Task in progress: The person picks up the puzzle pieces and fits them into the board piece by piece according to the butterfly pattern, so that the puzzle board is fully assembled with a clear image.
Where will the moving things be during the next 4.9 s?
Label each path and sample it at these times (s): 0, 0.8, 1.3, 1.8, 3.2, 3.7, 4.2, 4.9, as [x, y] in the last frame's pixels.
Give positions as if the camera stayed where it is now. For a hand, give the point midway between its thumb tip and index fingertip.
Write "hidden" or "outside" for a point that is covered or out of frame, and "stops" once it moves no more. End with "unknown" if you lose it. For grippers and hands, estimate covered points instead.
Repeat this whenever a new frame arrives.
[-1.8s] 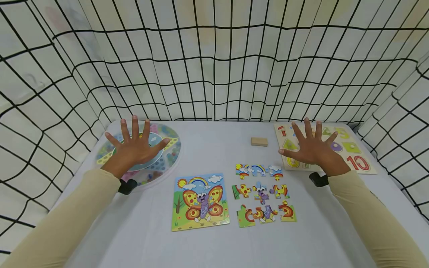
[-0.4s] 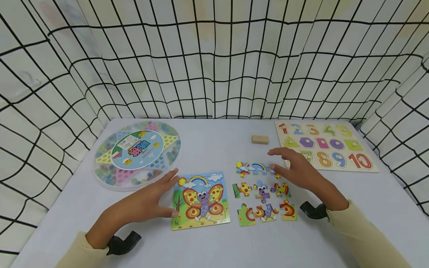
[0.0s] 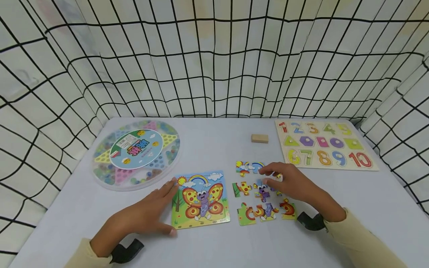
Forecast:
green corner puzzle piece with left wing pattern: [246, 214] [246, 214] [246, 215] [247, 214] [205, 198] [194, 202] [188, 207] [187, 211]
right hand: [252, 177] [235, 209] [234, 213] [235, 209] [196, 189] [184, 194] [179, 197] [177, 205]

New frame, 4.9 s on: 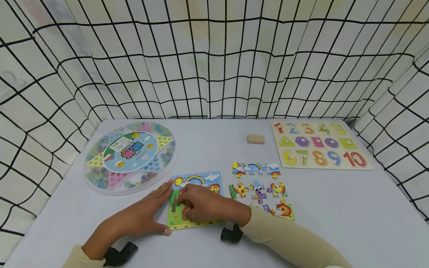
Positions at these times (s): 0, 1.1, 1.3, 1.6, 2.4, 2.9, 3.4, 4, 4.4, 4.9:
puzzle piece with purple butterfly body: [267, 209] [267, 209] [267, 209] [267, 209] [267, 209] [267, 209] [267, 209] [267, 209] [267, 209] [263, 217]
right hand: [172, 209] [172, 208] [178, 204] [188, 202] [211, 200] [225, 203] [238, 204] [253, 205] [255, 208] [254, 212]

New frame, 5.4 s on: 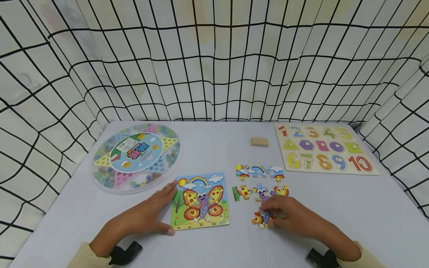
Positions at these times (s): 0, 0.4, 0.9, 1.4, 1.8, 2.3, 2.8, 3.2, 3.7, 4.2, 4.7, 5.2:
puzzle piece with purple butterfly body: [265, 218] [265, 223] [267, 224] [261, 220] [250, 217] [235, 214] [218, 213] [209, 213] [203, 213] stops
right hand: [255, 217] [254, 218] [256, 219] [250, 215] [240, 212] [224, 209] [208, 210] [198, 209] [192, 208] [191, 209] [190, 210] [188, 211]

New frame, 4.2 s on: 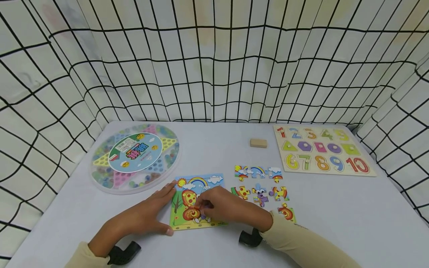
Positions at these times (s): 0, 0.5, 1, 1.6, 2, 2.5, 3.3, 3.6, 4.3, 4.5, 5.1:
right hand: [190, 210] [189, 210] [187, 211] [185, 211] [185, 212] [192, 206] [213, 198] [221, 197] [237, 200] [243, 200] [258, 205]

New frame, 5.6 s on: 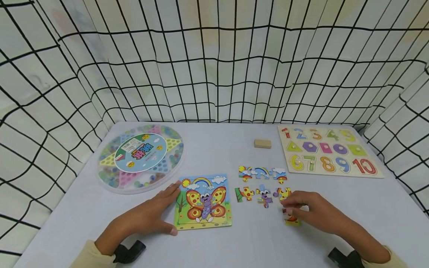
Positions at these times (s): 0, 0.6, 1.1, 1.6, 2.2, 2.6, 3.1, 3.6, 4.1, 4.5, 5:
corner puzzle piece with orange right wing pattern: [292, 217] [291, 215] [290, 217] [289, 218] [289, 218] [285, 217] [275, 214] [266, 210] [255, 206] [246, 205] [236, 206]
right hand: [275, 208] [283, 209] [279, 210] [276, 215] [278, 209] [274, 207] [267, 207] [258, 202] [246, 197] [238, 197] [228, 197]

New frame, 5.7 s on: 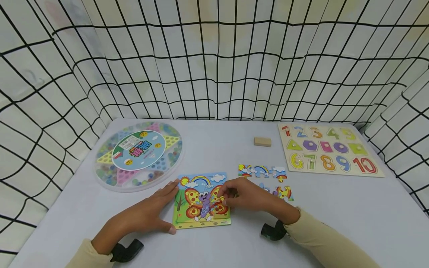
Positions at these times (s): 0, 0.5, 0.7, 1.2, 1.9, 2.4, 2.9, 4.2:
right hand: [212, 200] [207, 201] [209, 201] [207, 206] [206, 207] [205, 208] [206, 207] [228, 188]

